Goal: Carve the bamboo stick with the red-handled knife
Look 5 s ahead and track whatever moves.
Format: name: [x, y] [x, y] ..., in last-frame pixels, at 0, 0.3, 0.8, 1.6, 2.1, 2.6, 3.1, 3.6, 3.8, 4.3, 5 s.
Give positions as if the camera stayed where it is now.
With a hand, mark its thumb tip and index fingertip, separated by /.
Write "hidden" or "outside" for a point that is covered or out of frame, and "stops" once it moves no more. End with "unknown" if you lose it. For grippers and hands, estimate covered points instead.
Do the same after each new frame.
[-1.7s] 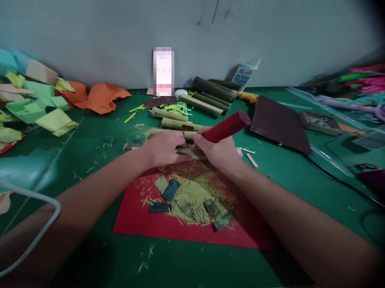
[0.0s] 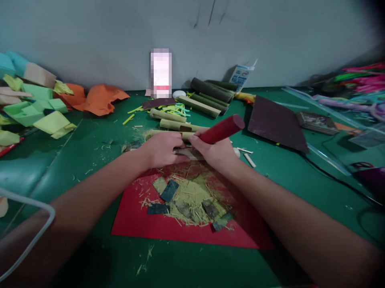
red-handled carving knife: [215, 133] [217, 133] [215, 131] [215, 130] [214, 129] [216, 131] [226, 135] [224, 137] [221, 142] [216, 150] [225, 141]
pale bamboo stick with cut marks: [184, 153] [184, 153] [184, 153] [185, 154] [185, 155] [186, 161] [186, 163] [186, 162] stops
left hand: [190, 158]/[184, 155] [190, 158]/[183, 154] [189, 159]/[184, 154] [187, 161]/[180, 153] [186, 161]/[181, 154] [185, 166]/[185, 157] [186, 167]/[183, 159] [186, 166]/[181, 159] [188, 166]/[181, 158] stops
right hand: [190, 137]/[194, 141] [192, 141]/[199, 147] [190, 136]/[195, 140] [190, 136]/[195, 142] [191, 137]/[195, 141] [191, 145]/[195, 151] [196, 139]/[203, 151] [197, 145]/[204, 153] [194, 147]/[199, 155] [193, 147]/[199, 155] [211, 131]/[204, 133]

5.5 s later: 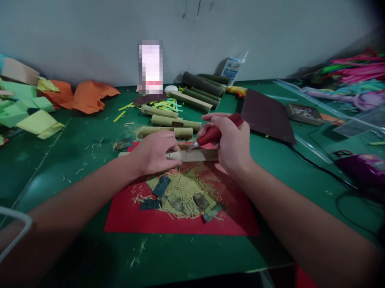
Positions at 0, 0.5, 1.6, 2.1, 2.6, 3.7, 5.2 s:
red-handled carving knife: [214, 133] [212, 131] [213, 129] [203, 130] [209, 127] [227, 134] [210, 133]
right hand: [212, 117]/[205, 118] [205, 119]/[202, 124] [189, 137]/[194, 146] [179, 142]/[186, 146] [183, 127]/[189, 134] [193, 133]/[196, 138] [183, 135]/[188, 140]

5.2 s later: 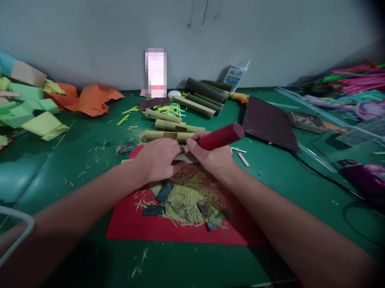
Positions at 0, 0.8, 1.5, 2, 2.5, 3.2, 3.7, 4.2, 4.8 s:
red-handled carving knife: [215, 139] [207, 136] [210, 133] [212, 131] [209, 130] [208, 129] [208, 131] stops

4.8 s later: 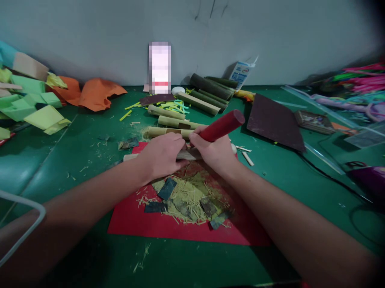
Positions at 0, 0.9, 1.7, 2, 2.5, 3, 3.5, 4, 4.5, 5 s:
red-handled carving knife: [216, 130] [215, 130] [231, 122] [226, 124] [219, 128] [218, 125] [216, 125] [213, 123] [213, 123] [215, 121]
right hand: [191, 136]/[194, 139] [191, 136]/[194, 140] [201, 130]/[205, 124] [197, 129]/[208, 135] [197, 133]/[203, 140] [197, 130]/[205, 140] [197, 133]/[208, 141] [194, 132]/[206, 142] [195, 136]/[205, 141] [197, 133]/[206, 138]

